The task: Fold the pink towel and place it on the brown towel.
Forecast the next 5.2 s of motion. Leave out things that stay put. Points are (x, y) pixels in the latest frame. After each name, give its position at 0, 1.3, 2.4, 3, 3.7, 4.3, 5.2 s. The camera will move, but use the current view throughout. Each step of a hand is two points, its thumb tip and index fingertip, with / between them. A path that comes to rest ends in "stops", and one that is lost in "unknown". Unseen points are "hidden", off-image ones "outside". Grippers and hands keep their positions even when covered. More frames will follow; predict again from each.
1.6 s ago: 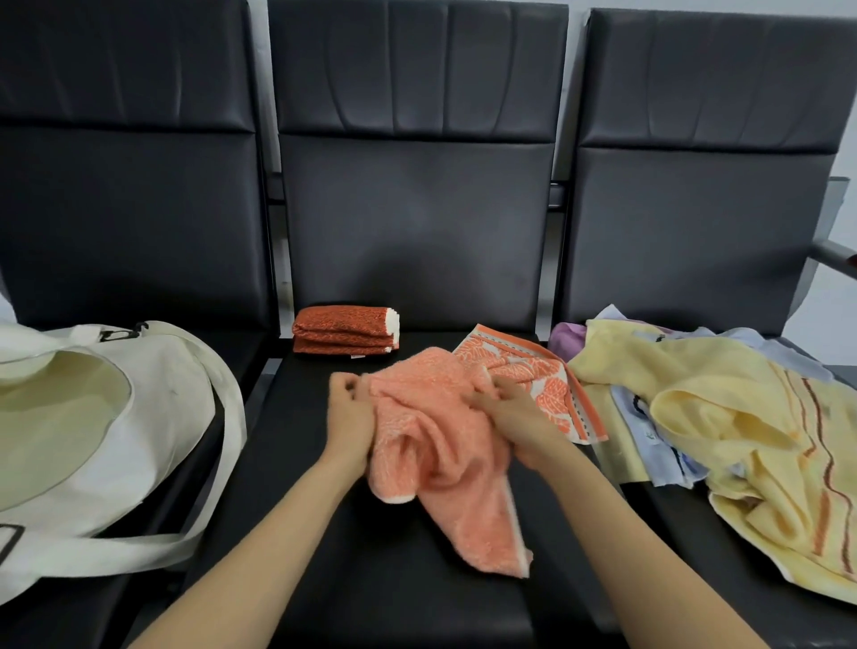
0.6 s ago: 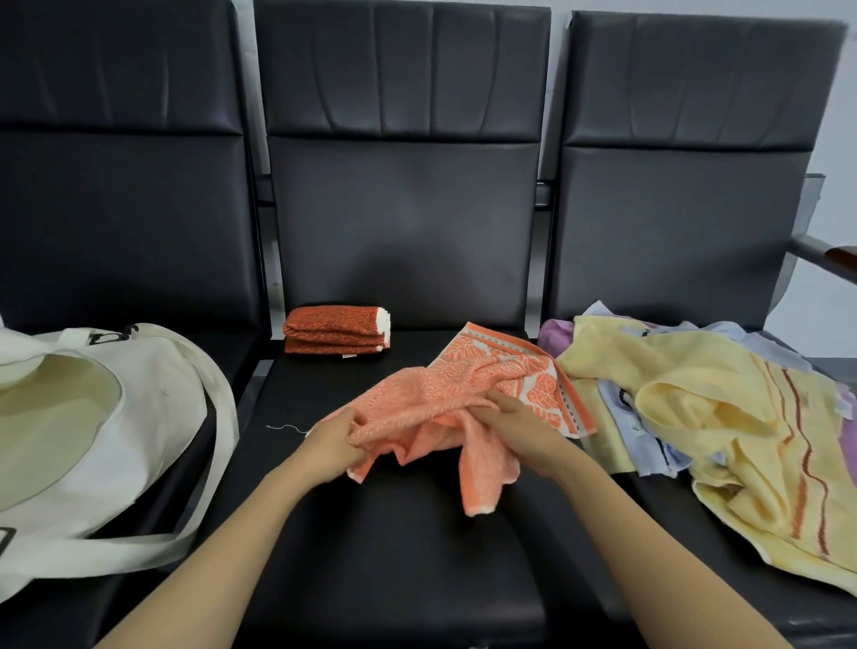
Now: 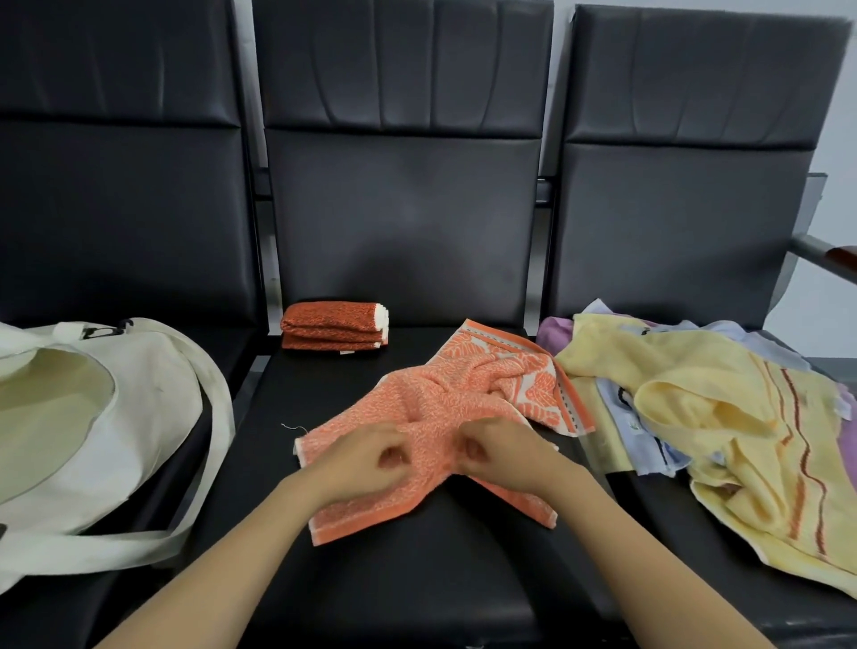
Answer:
pink towel: (442, 422) (453, 423) (456, 428) (432, 422) (462, 425) (462, 445) (453, 465)
left hand: (418, 471)/(415, 462) (405, 474)/(402, 460) (441, 474)/(433, 406) (443, 490)/(425, 415) (453, 463)/(440, 419) (435, 475)/(413, 439) (430, 454)/(434, 456)
right hand: (452, 458)/(457, 445) (467, 480)/(456, 435) (466, 389)/(482, 382) (455, 415)/(460, 404) (488, 501)/(488, 443) (513, 476)/(499, 435) (493, 447)/(491, 442)

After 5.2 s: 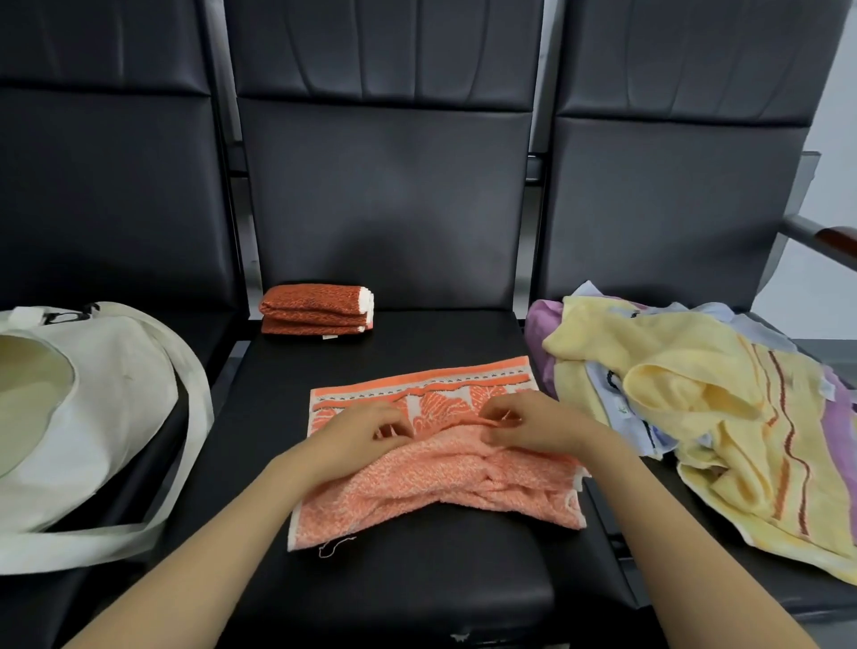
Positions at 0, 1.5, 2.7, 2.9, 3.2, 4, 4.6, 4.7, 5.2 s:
pink towel: (439, 452) (430, 445) (450, 405) (439, 366) (428, 285) (419, 455) (418, 447) (416, 447) (409, 448)
left hand: (415, 441)/(419, 443) (330, 399)/(324, 392) (255, 163)/(264, 201) (255, 162)/(271, 194) (237, 207)/(247, 239) (297, 375)/(297, 399) (312, 368)/(306, 397) (313, 367)/(305, 395) (331, 424)/(310, 419)
right hand: (480, 433)/(478, 427) (519, 358)/(517, 346) (675, 176)/(665, 228) (656, 191)/(627, 223) (634, 214)/(609, 247) (545, 393)/(557, 406) (531, 385)/(537, 405) (531, 384)/(535, 405) (456, 417)/(457, 394)

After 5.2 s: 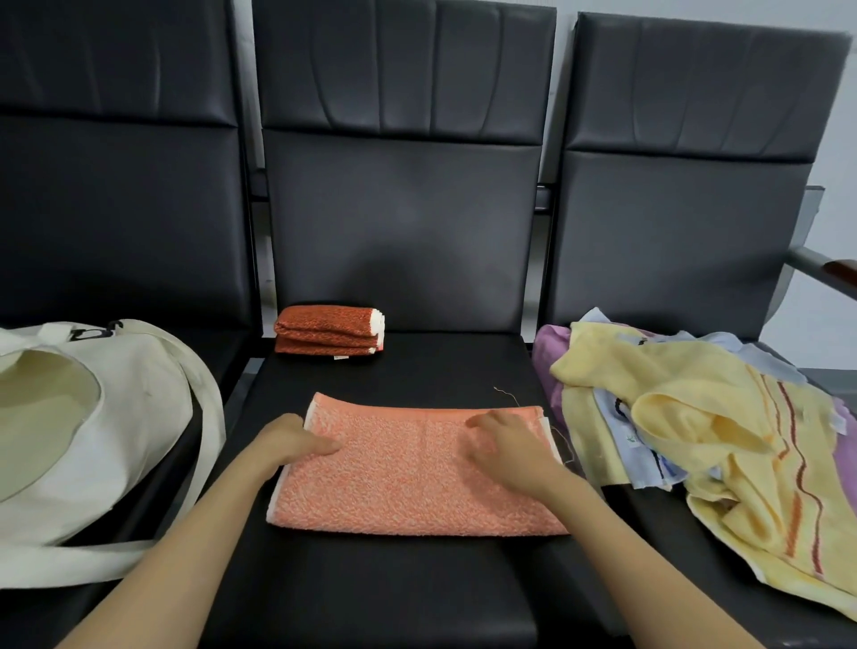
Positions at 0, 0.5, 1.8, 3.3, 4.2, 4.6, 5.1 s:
pink towel: (418, 471) (408, 448) (433, 468) (448, 470) (436, 416) (436, 413) (446, 419)
left hand: (341, 444)/(320, 439) (336, 399)/(353, 379) (428, 403)/(438, 385) (427, 453)/(392, 440) (410, 431)/(403, 356) (412, 441)/(404, 353) (419, 431)/(404, 397)
right hand: (465, 441)/(466, 418) (407, 491)/(386, 473) (464, 448)/(468, 443) (457, 465)/(509, 429) (470, 430)/(466, 372) (462, 453)/(469, 374) (480, 425)/(488, 392)

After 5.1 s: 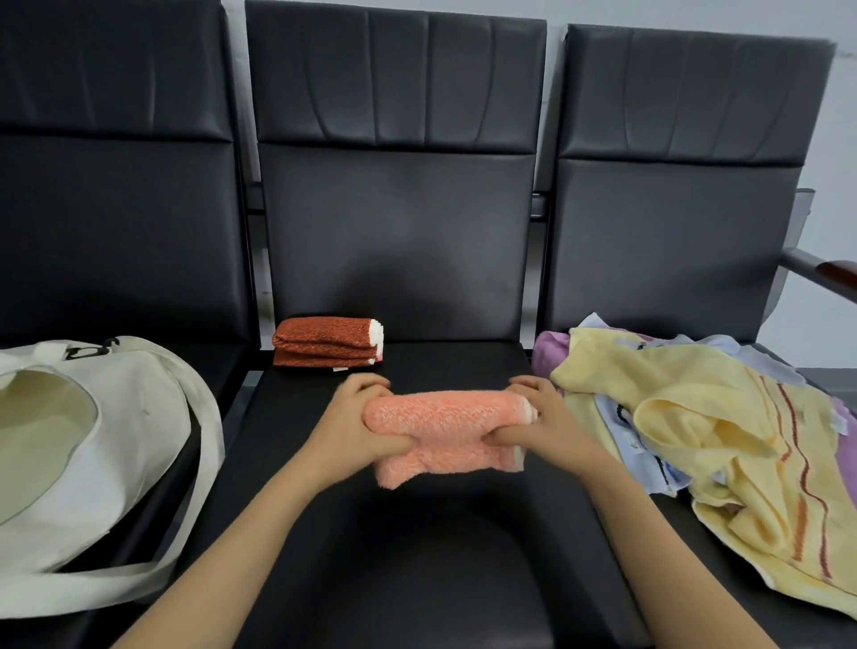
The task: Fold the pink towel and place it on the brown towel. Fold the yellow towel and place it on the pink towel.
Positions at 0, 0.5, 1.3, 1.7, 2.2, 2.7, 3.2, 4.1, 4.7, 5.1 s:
pink towel: (449, 431) (443, 415) (426, 387) (356, 321) (325, 315) stops
yellow towel with red and orange stripes: (712, 431) (712, 431) (712, 431) (712, 431) (712, 431) (712, 431) (712, 431) (712, 431) (741, 406) (674, 382)
left hand: (422, 444)/(406, 409) (422, 436)/(410, 395) (370, 350)/(379, 348) (313, 308)/(319, 304) (290, 302)/(281, 308) (303, 332)/(302, 312) (304, 349)/(302, 312) (625, 411)/(622, 383) (710, 443)/(674, 376) (631, 322)/(619, 337)
right hand: (483, 436)/(490, 402) (489, 386)/(481, 372) (468, 359)/(477, 355) (404, 302)/(416, 305) (364, 306)/(376, 308) (358, 342)/(353, 328) (373, 353)/(362, 317) (698, 419)/(712, 391) (727, 381)/(714, 389) (698, 416)/(696, 402)

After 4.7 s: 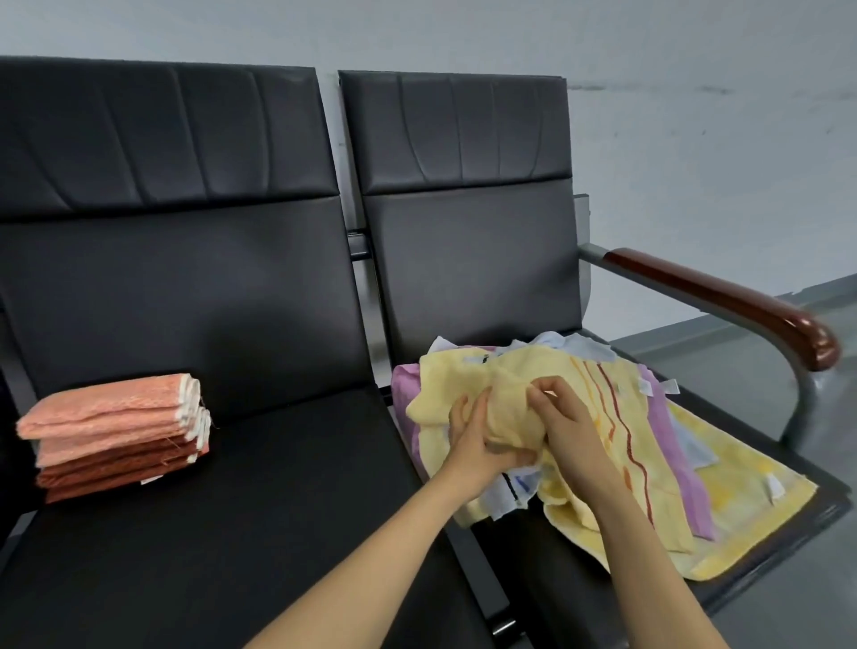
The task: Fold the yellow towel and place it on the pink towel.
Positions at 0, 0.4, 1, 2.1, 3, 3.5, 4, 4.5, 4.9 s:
yellow towel with red and orange stripes: (536, 415) (487, 402) (297, 434) (321, 498) (339, 546) (342, 525) (300, 498) (306, 476) (315, 531)
left hand: (535, 450)/(497, 390) (429, 354)/(436, 366) (187, 382)/(207, 373) (223, 547)/(202, 501) (238, 647)/(247, 596) (190, 567)/(197, 566) (241, 610)/(223, 591) (137, 490)/(144, 499) (207, 599)/(195, 595)
right hand: (531, 387)/(523, 397) (524, 424)/(524, 408) (283, 438)/(283, 416) (311, 472)/(305, 479) (306, 569)/(307, 551) (328, 454)/(321, 458) (326, 539)/(317, 517) (339, 429)/(330, 438) (304, 597)/(301, 557)

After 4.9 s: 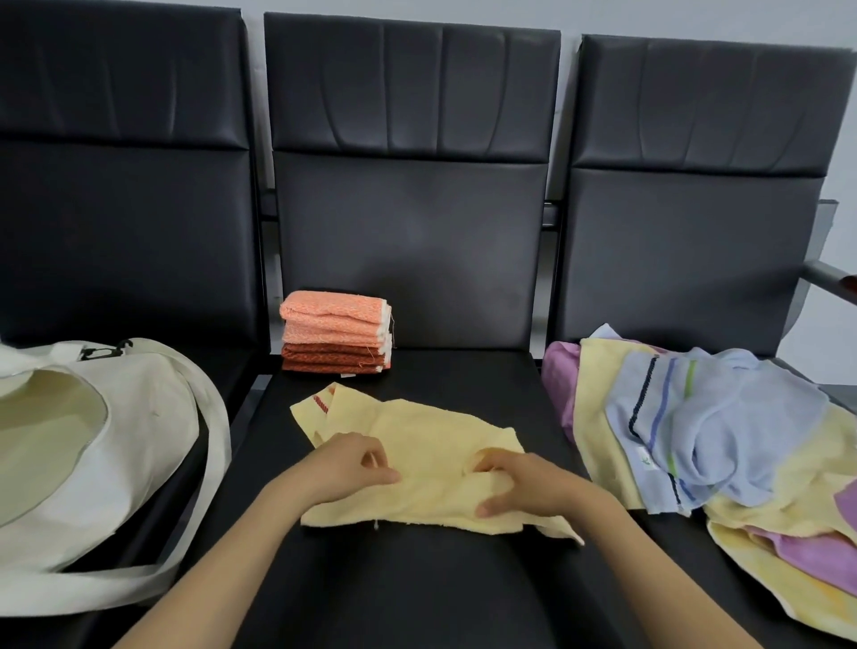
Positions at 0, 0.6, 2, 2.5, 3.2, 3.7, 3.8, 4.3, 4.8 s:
yellow towel with red and orange stripes: (428, 466) (435, 437) (427, 476) (424, 473) (427, 480) (438, 472) (439, 478) (444, 490) (442, 347)
left hand: (402, 476)/(389, 471) (393, 406)/(398, 412) (389, 484)/(381, 486) (412, 426)/(419, 402) (413, 446)/(426, 434) (390, 511)/(383, 486) (394, 494)/(397, 484) (388, 476)/(394, 447) (327, 263)/(353, 249)
right hand: (474, 506)/(468, 475) (480, 414)/(481, 408) (469, 458)/(473, 449) (451, 460)/(441, 442) (452, 509)/(449, 483) (476, 483)/(479, 439) (487, 493)/(487, 464) (519, 454)/(506, 415) (585, 302)/(568, 275)

